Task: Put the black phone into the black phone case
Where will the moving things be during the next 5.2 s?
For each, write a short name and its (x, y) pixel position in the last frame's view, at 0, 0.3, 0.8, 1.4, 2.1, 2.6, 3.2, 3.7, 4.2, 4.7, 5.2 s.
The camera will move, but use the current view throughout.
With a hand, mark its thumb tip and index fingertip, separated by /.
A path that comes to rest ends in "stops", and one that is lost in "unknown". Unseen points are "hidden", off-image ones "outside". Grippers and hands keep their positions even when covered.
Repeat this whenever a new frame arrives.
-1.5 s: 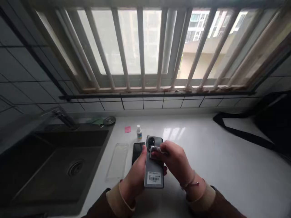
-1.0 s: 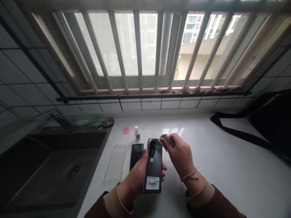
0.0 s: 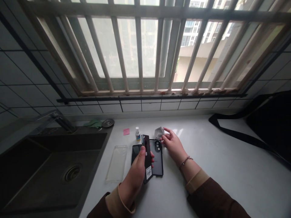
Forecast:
black phone with barcode sticker: (146, 159) (144, 156) (144, 157) (145, 158) (146, 158) (147, 157) (153, 152) (163, 142) (166, 141) stops
black phone case: (156, 158) (156, 158) (157, 162) (159, 164) stops
gray cleaning cloth: (159, 133) (153, 131) (150, 138) (153, 133) (152, 136) stops
left hand: (143, 147)/(152, 152) (139, 143)/(148, 145) (139, 144)/(149, 145) (140, 144)/(151, 147) (141, 145)/(152, 151) (150, 148)/(150, 144) (151, 148)/(150, 139) (129, 142)/(131, 143) (115, 150)/(112, 151) (151, 156)/(147, 161) (150, 161)/(151, 164)
right hand: (162, 135)/(163, 129) (157, 133)/(156, 125) (155, 138)/(151, 131) (156, 132)/(155, 127) (158, 135)/(157, 133) (153, 146)/(149, 148) (156, 146)/(150, 143) (169, 137)/(161, 136) (173, 135)/(164, 135) stops

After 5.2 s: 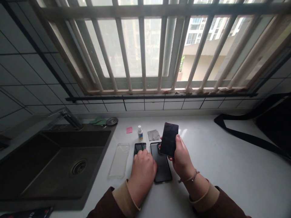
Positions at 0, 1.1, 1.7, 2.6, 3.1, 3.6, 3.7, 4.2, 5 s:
black phone with barcode sticker: (169, 140) hidden (159, 148) (161, 158) (159, 170) (159, 169) (159, 169) (160, 167) (159, 169)
black phone case: (161, 163) (155, 152) (155, 151) (160, 159) (159, 170) (159, 169) (159, 169) (160, 167) (159, 169)
left hand: (151, 159)/(152, 162) (155, 150)/(151, 140) (157, 149)/(153, 141) (157, 156)/(157, 147) (153, 147)/(158, 152) (154, 147)/(158, 149) (154, 147)/(157, 149) (152, 147)/(156, 148) (151, 147)/(154, 151)

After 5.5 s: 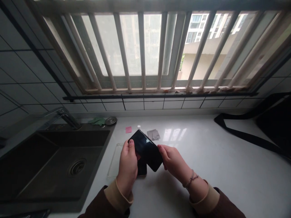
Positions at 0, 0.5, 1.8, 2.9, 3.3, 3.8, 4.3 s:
black phone with barcode sticker: (145, 150) (152, 141) (161, 160) (161, 153) stops
black phone case: (145, 151) (151, 142) (161, 161) (162, 154) stops
silver-edged smartphone: (141, 167) (141, 167) (141, 154) (160, 157) (160, 159) (158, 162) (159, 166)
clear phone case: (115, 160) (115, 160) (115, 160) (124, 152) (132, 162) (155, 169) (159, 168)
left hand: (133, 139)/(136, 140) (160, 154)/(156, 148) (144, 156)/(136, 143) (119, 148)/(120, 146) (123, 150)/(125, 145) (145, 150)/(146, 147) (150, 147)/(154, 147)
right hand: (158, 145)/(160, 159) (165, 141)/(161, 153) (162, 149)/(166, 147) (162, 141)/(161, 151) (160, 143)/(159, 152) (157, 148)/(156, 145) (157, 149)/(157, 140)

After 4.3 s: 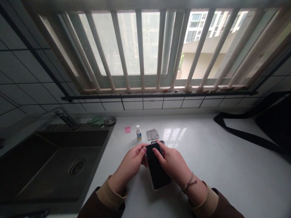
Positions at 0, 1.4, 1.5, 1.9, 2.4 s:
silver-edged smartphone: (158, 166) (144, 155) (144, 155) (143, 152) (144, 151)
clear phone case: (157, 168) (143, 156) (144, 156) (142, 153) (144, 152)
left hand: (148, 147)/(152, 147) (134, 137)/(137, 141) (135, 137)/(137, 141) (130, 138)/(133, 138) (130, 138)/(134, 138)
right hand: (155, 149)/(156, 140) (151, 152)/(152, 163) (151, 152)/(152, 162) (143, 166)/(147, 161) (143, 173)/(147, 160)

